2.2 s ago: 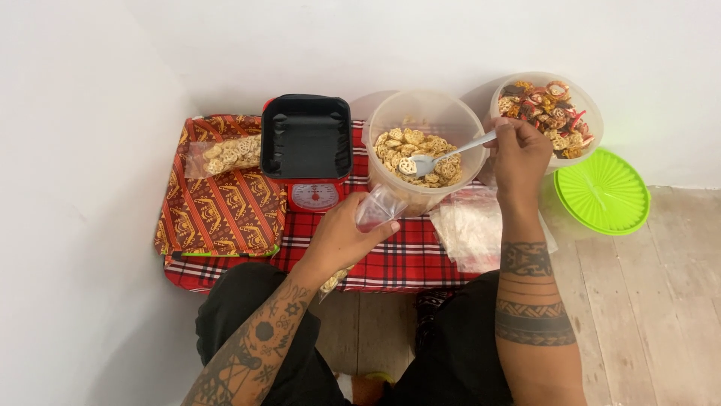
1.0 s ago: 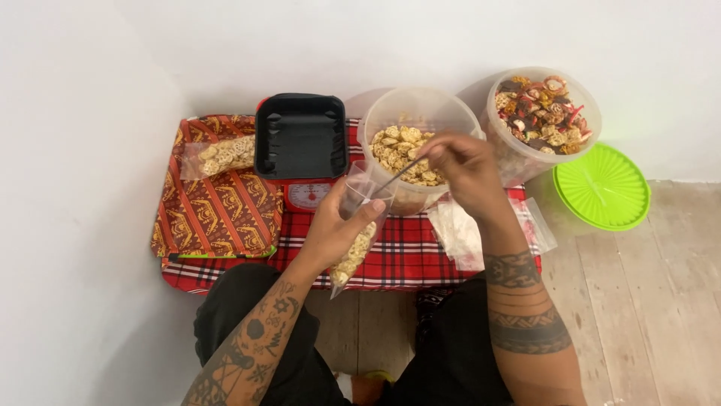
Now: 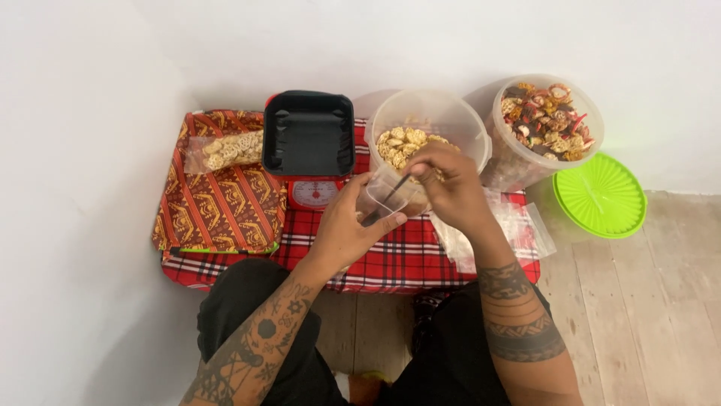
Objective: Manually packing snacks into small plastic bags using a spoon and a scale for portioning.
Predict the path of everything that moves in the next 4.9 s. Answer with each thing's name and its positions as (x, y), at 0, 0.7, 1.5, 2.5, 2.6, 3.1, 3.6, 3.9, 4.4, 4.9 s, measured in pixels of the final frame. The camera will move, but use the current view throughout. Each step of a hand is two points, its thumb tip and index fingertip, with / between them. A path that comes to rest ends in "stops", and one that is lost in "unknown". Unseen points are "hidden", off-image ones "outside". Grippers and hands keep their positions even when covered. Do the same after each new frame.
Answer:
metal spoon: (390, 194) (404, 167) (395, 176) (400, 170) (400, 172) (402, 181) (395, 183) (400, 172) (391, 194) (392, 187)
clear zip bag of yellow snacks: (376, 212) (367, 210) (367, 214) (369, 208) (369, 209) (369, 211) (367, 213) (369, 213) (371, 227) (378, 212)
left hand: (405, 219)/(375, 177) (394, 209)/(367, 167) (396, 209)/(365, 170) (399, 207)/(366, 168) (400, 207)/(367, 168) (402, 206)/(369, 169) (399, 211)/(368, 173) (401, 217)/(371, 173) (397, 229)/(370, 186) (387, 230)/(377, 176)
right hand: (408, 166)/(404, 171) (449, 138)/(437, 142) (424, 153)/(417, 154) (442, 151)/(433, 153) (443, 151)/(434, 153) (437, 160)/(432, 160) (417, 166)/(414, 170) (438, 147)/(428, 150) (402, 185)/(397, 184) (408, 175)/(403, 178)

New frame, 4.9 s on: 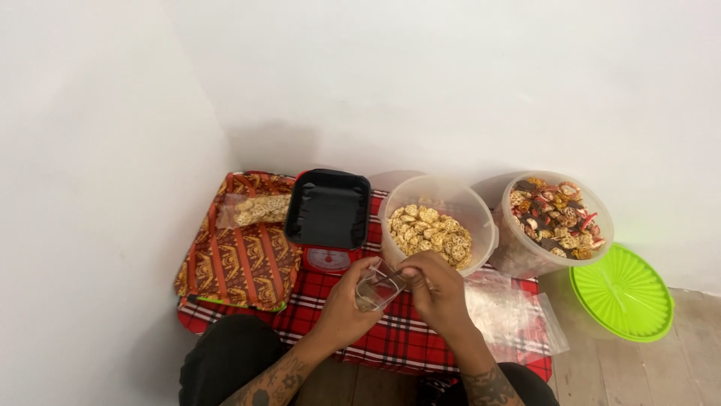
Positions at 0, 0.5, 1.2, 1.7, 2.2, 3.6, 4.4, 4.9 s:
metal spoon: (385, 277) (393, 267) (456, 221) (442, 238) (437, 241) (451, 229) (551, 255) (549, 245)
clear zip bag of yellow snacks: (373, 294) (359, 279) (355, 283) (373, 290) (379, 292) (380, 287) (383, 312) (379, 312)
left hand: (379, 314)/(376, 259) (369, 298)/(364, 247) (363, 301)/(358, 252) (380, 310)/(377, 257) (384, 313)/(383, 260) (387, 307)/(381, 259) (395, 327)/(391, 276) (404, 326)/(392, 272)
right hand: (401, 269)/(397, 270) (424, 264)/(414, 264) (523, 222)/(510, 217) (454, 235)/(453, 231) (444, 241)/(440, 234) (491, 224)/(483, 225) (615, 277)/(598, 274) (615, 272)/(596, 272)

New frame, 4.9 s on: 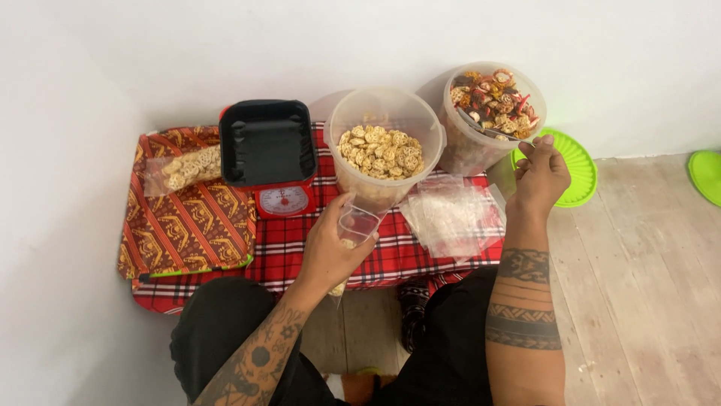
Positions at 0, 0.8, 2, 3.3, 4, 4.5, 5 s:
metal spoon: (493, 131) (470, 112) (382, 150) (388, 150) (356, 198) (339, 219) (361, 213)
clear zip bag of yellow snacks: (353, 235) (347, 227) (337, 223) (310, 228) (325, 242) (332, 234) (339, 235)
left hand: (380, 239)/(355, 194) (373, 227)/(344, 187) (368, 221)/(335, 183) (333, 225)/(303, 192) (359, 225)/(335, 194) (350, 239)/(323, 198) (346, 264)/(325, 213)
right hand: (552, 138)/(537, 143) (517, 117)/(502, 116) (386, 147)/(387, 147) (415, 130)/(404, 132) (371, 189)/(362, 185) (358, 223)/(352, 216) (375, 206)/(368, 207)

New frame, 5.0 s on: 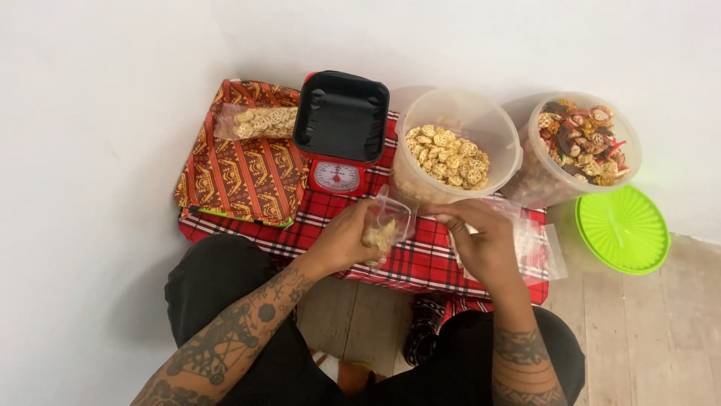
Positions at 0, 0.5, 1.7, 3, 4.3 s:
metal spoon: (419, 217) (415, 224) (431, 240) (476, 202) (449, 216)
clear zip bag of yellow snacks: (383, 230) (390, 238) (425, 203) (438, 205) (413, 231)
left hand: (381, 261)/(376, 204) (377, 273)/(377, 237) (404, 247)/(397, 196) (418, 261)/(413, 202) (387, 205)/(381, 244)
right hand: (436, 214)/(429, 213) (437, 223)/(434, 221) (482, 240)/(478, 235) (566, 203)/(554, 204) (525, 204)/(515, 209)

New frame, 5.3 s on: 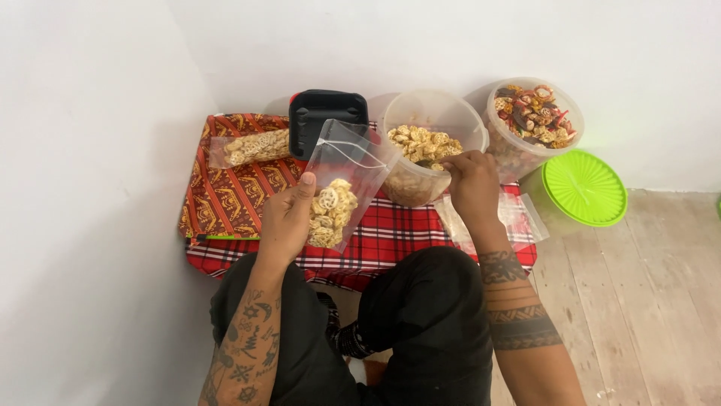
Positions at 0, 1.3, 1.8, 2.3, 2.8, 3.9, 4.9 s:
clear zip bag of yellow snacks: (341, 189) (275, 151) (320, 99) (323, 111) stops
left hand: (302, 178)/(319, 211) (250, 164)/(255, 151) (330, 119)/(298, 109) (315, 115)/(305, 97) (344, 224)/(339, 214) (323, 253)/(300, 205) (332, 299)/(322, 258)
right hand: (443, 164)/(442, 164) (307, 201)/(302, 162) (331, 137)/(346, 111) (345, 149)/(349, 116) (377, 238)/(368, 222) (419, 235)/(420, 216) (430, 264)/(427, 234)

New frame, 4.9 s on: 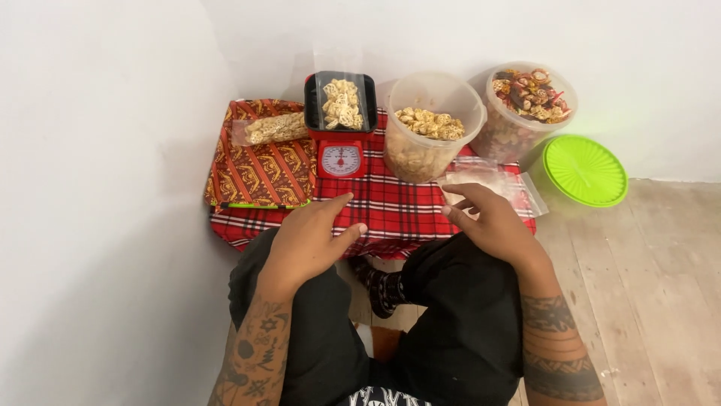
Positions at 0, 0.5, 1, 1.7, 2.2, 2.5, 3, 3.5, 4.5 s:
clear zip bag of yellow snacks: (340, 92) (340, 92) (340, 92) (340, 92) (350, 89) (340, 80) (369, 71) (374, 136) (358, 136)
left hand: (356, 228)/(348, 198) (338, 210)/(329, 184) (345, 202)/(335, 176) (377, 83)/(344, 75) (349, 65)/(321, 75) (354, 59)/(322, 62) (382, 99)/(332, 51) (422, 155)/(370, 96) (386, 128)/(356, 98)
right hand: (445, 212)/(442, 188) (442, 209)/(440, 187) (417, 212)/(410, 194) (395, 135)/(388, 142) (362, 94)/(380, 80) (355, 89)/(374, 73) (385, 109)/(401, 73) (383, 163)/(383, 144) (461, 108)/(456, 107)

